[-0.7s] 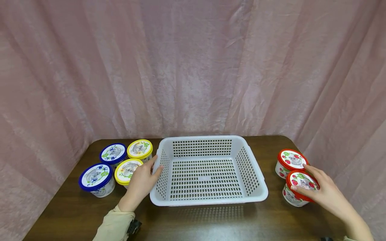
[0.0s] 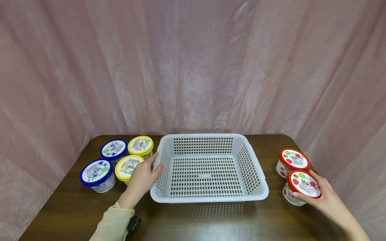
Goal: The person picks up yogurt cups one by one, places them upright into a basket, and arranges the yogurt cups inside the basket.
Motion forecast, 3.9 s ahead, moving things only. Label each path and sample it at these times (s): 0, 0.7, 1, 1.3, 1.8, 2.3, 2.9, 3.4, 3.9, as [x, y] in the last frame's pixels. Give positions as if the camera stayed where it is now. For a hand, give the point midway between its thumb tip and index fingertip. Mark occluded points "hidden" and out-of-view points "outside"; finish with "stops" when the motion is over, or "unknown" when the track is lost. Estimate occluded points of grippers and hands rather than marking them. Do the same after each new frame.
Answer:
red-lidded strawberry yogurt cup: [302, 188] [301, 188] [303, 190] [305, 189] [299, 177] [279, 154] [246, 130] [219, 122] [199, 126]
right hand: [299, 180] [299, 181] [300, 182] [300, 181] [295, 170] [276, 148] [242, 126] [214, 119] [194, 123]

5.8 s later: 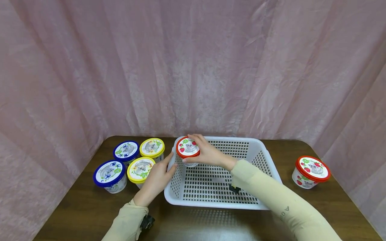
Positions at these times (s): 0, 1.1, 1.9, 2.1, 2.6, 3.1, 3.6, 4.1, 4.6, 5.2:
red-lidded strawberry yogurt cup: [189, 150] [190, 151] [190, 156] [191, 156] stops
right hand: [184, 147] [185, 147] [185, 152] [186, 153] [188, 152] [196, 143] [213, 137] [236, 125] [268, 120] [311, 139]

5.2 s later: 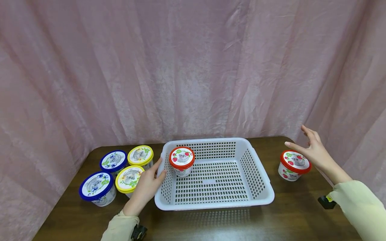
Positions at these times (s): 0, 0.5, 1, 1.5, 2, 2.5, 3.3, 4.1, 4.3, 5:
red-lidded strawberry yogurt cup: [294, 165] [294, 165] [294, 165] [294, 165] [294, 166] [295, 158] [269, 128] [225, 132] [217, 140] [195, 168]
right hand: [292, 134] [295, 150] [295, 157] [298, 159] [296, 160] [298, 154] [272, 123] [226, 128] [216, 136] [194, 163]

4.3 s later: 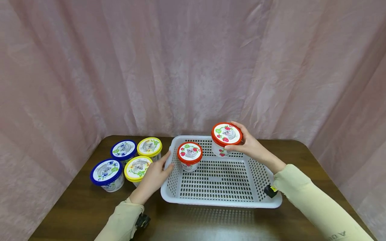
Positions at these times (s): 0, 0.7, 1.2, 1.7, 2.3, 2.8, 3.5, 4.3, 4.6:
red-lidded strawberry yogurt cup: [226, 139] [202, 165] [196, 171] [192, 176] [191, 180] [190, 180] stops
right hand: [226, 134] [201, 160] [195, 166] [192, 170] [190, 175] [189, 176] [187, 176] [198, 166] [208, 157]

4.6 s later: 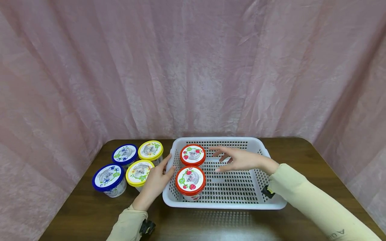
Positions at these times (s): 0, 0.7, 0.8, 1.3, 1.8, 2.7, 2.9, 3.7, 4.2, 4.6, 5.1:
left hand: [172, 159] [172, 159] [172, 159] [172, 159] [172, 159] [172, 159] [171, 158] [131, 150] [110, 158] [106, 166] [105, 171]
right hand: [210, 158] [253, 145] [257, 147] [262, 153] [263, 155] stops

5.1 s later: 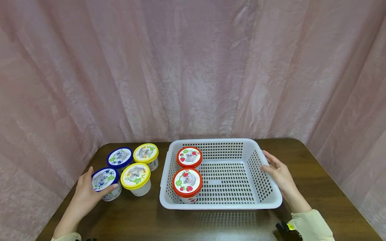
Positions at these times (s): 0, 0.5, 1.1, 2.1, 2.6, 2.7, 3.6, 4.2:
blue-lidded blueberry yogurt cup: [106, 183] [105, 183] [105, 184] [98, 179] [95, 160] [94, 157] [115, 119] [166, 116]
left hand: [102, 175] [99, 177] [101, 178] [96, 174] [91, 157] [91, 153] [111, 116] [163, 113]

